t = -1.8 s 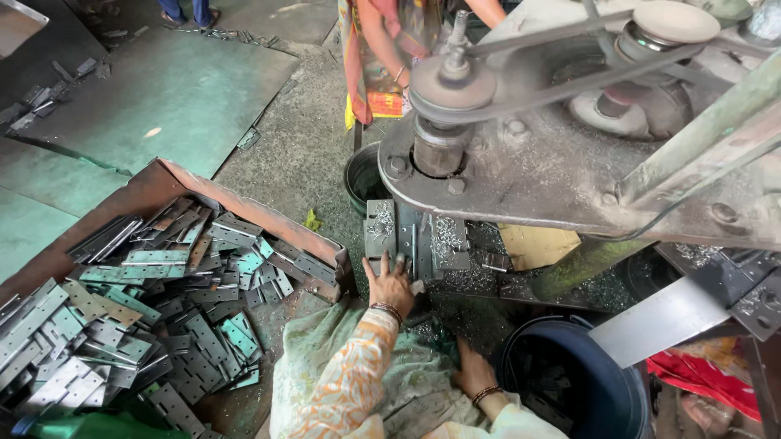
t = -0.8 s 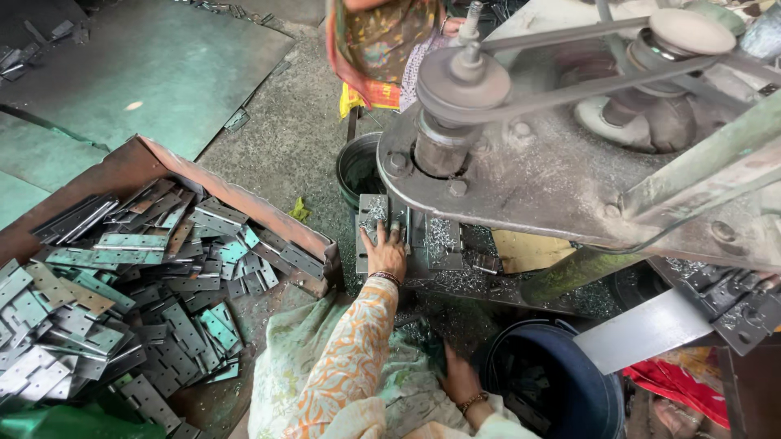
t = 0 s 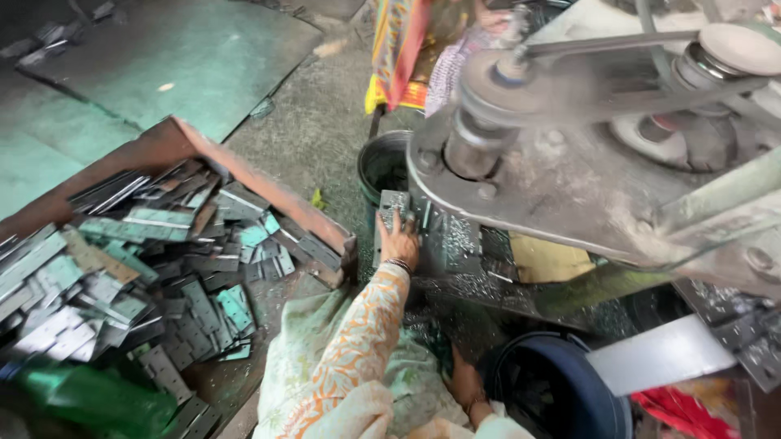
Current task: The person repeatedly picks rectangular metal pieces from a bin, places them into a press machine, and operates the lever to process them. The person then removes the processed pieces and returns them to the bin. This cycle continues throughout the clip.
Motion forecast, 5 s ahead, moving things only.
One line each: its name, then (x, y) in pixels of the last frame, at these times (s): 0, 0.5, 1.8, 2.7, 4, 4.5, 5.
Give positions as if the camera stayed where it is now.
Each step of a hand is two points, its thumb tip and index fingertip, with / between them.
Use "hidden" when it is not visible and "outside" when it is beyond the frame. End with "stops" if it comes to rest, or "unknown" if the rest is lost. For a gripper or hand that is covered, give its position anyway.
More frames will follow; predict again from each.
press lever with dark green grip: (444, 354) (446, 338) (452, 342) (442, 345) (441, 365) (449, 338) (447, 359)
steel hinge: (233, 311) (233, 311) (227, 314) (321, 242) (423, 247) (425, 241) (426, 236)
left hand: (418, 241)/(415, 230) (282, 285)/(283, 266) (227, 322)/(205, 316) (323, 256)/(304, 226) (425, 281)/(426, 268) (425, 269)/(418, 259) (425, 268)/(421, 250)
right hand: (438, 375)/(455, 339) (447, 357)/(459, 325) (445, 343)/(456, 311) (447, 368)/(459, 336) (442, 377)/(455, 343) (454, 357)/(461, 326) (447, 381)/(458, 344)

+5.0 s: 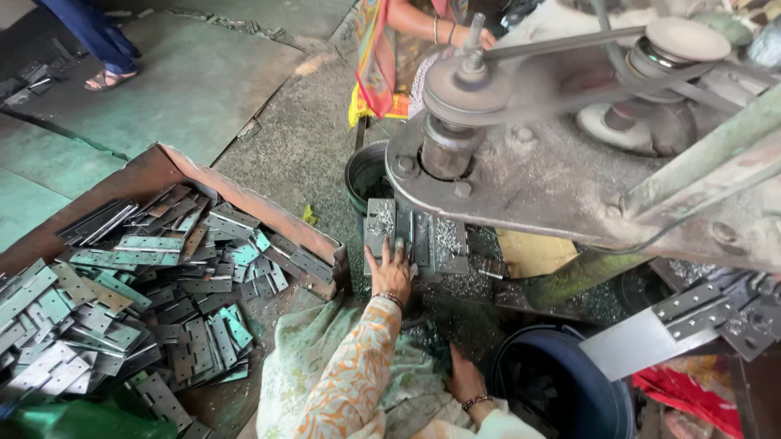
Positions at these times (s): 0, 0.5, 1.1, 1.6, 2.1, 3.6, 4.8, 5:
press lever with dark green grip: (442, 354) (437, 356) (440, 355) (441, 360) (442, 336) (441, 350) stops
steel hinge: (410, 234) (412, 230) (412, 231) (415, 230) (410, 246) (403, 261) (410, 243) (414, 242)
left hand: (411, 265)/(405, 248) (407, 252)/(407, 239) (403, 240)/(402, 227) (405, 244)/(405, 232) (411, 287)/(406, 273) (405, 305)/(402, 272) (416, 280)/(404, 264) (417, 279)/(405, 265)
right hand: (443, 374)/(452, 338) (439, 371)/(449, 336) (442, 373)/(452, 338) (437, 378)/(449, 341) (450, 356)/(454, 327) (424, 303)/(420, 285) (440, 367)/(450, 332) (440, 371)/(452, 336)

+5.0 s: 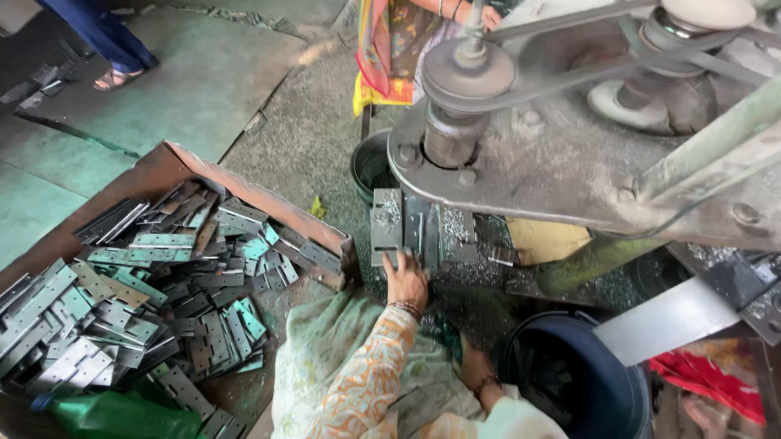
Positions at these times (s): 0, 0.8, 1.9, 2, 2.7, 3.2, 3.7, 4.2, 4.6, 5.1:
press lever with dark green grip: (453, 345) (450, 347) (453, 334) (453, 333) (461, 333) (452, 328) (460, 330) (454, 330) stops
steel hinge: (421, 237) (418, 229) (418, 221) (416, 217) (418, 210) stops
steel hinge: (243, 326) (243, 326) (243, 326) (243, 326) (243, 326) (243, 326) (224, 326) (278, 278) (421, 265) (418, 253)
left hand: (425, 274)/(413, 260) (415, 260)/(414, 247) (412, 260)/(409, 247) (413, 252)/(410, 240) (348, 253)/(341, 236) (254, 346)/(232, 333) (227, 346)/(213, 327) (264, 294)/(250, 279) (436, 307)/(449, 288) (420, 292)/(423, 270)
right hand: (450, 365)/(461, 330) (451, 362)/(462, 324) (459, 354)/(465, 321) (458, 357)/(465, 323) (459, 351)/(470, 320) (451, 347)/(460, 308) (456, 348)/(465, 312) (456, 347)/(467, 322) (457, 352)/(465, 329) (453, 353)/(462, 318)

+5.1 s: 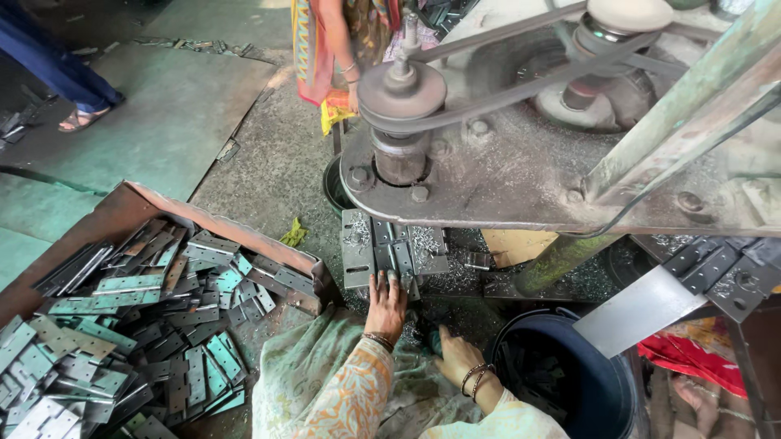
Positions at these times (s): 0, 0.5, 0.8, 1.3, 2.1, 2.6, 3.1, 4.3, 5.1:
press lever with dark green grip: (433, 340) (439, 347) (439, 353) (437, 357) (437, 364) (438, 354) (435, 348) (432, 349) (424, 346)
steel hinge: (394, 263) (397, 249) (396, 243) (395, 242) (392, 243) (396, 235) (389, 236) (393, 272) (398, 278)
left hand: (400, 303)/(401, 280) (401, 292)/(404, 273) (399, 287)/(403, 266) (392, 289)/(399, 268) (399, 273)/(388, 260) (392, 259)/(391, 246) (383, 250)/(382, 232) (389, 306)/(384, 291) (370, 291)/(363, 264)
right hand: (438, 361)/(445, 325) (450, 372)/(452, 335) (447, 375)/(448, 342) (440, 373)/(446, 335) (432, 375)/(440, 338) (444, 370)/(447, 334) (441, 368)/(445, 332) (440, 367)/(443, 335) (422, 298)/(414, 285)

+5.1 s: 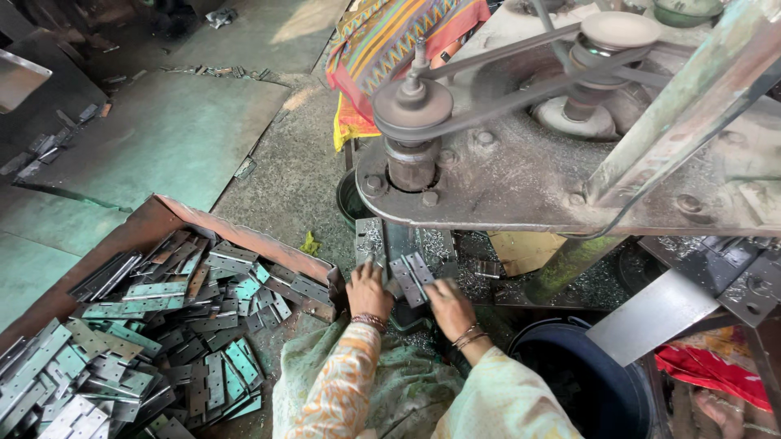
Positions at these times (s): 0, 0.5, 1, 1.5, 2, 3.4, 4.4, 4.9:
press lever with dark green grip: (439, 343) (436, 341) (444, 354) (446, 350) (450, 355) (452, 359) (454, 351) (449, 360)
steel hinge: (412, 278) (399, 258) (401, 258) (402, 250) (405, 251) (405, 245) (400, 234) (396, 227)
left hand: (386, 291)/(379, 265) (398, 295)/(394, 281) (400, 292)/(394, 278) (408, 287)/(398, 278) (406, 291)/(400, 275) (413, 277)/(403, 268) (398, 259)/(400, 249) (400, 262)/(401, 252)
right hand: (436, 296)/(428, 284) (443, 366)/(452, 332) (450, 375)/(456, 343) (454, 378)/(457, 340) (454, 368)/(458, 333) (451, 369)/(458, 337) (459, 368)/(465, 336) (449, 370)/(457, 333)

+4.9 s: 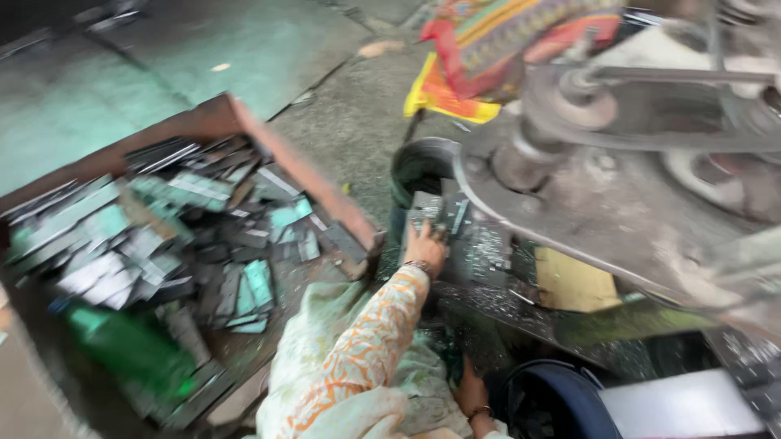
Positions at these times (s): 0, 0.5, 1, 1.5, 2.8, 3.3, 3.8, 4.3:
press lever with dark green grip: (454, 365) (467, 341) (464, 347) (460, 342) (462, 348) (460, 362) (450, 360) (459, 358)
steel hinge: (253, 287) (253, 287) (248, 285) (260, 281) (453, 237) (453, 248) (451, 234) (457, 228)
left hand: (444, 253)/(448, 243) (279, 295)/(275, 281) (273, 306)/(256, 291) (259, 296)/(248, 286) (454, 271)/(452, 259) (440, 285)/(442, 265) (448, 267)/(443, 253) (449, 249)/(450, 235)
right hand: (448, 374)/(468, 342) (458, 360)/(475, 325) (457, 348)/(475, 314) (451, 362)/(470, 327) (460, 372)/(477, 342) (459, 383)/(476, 348) (442, 375)/(463, 341) (459, 374)/(472, 346)

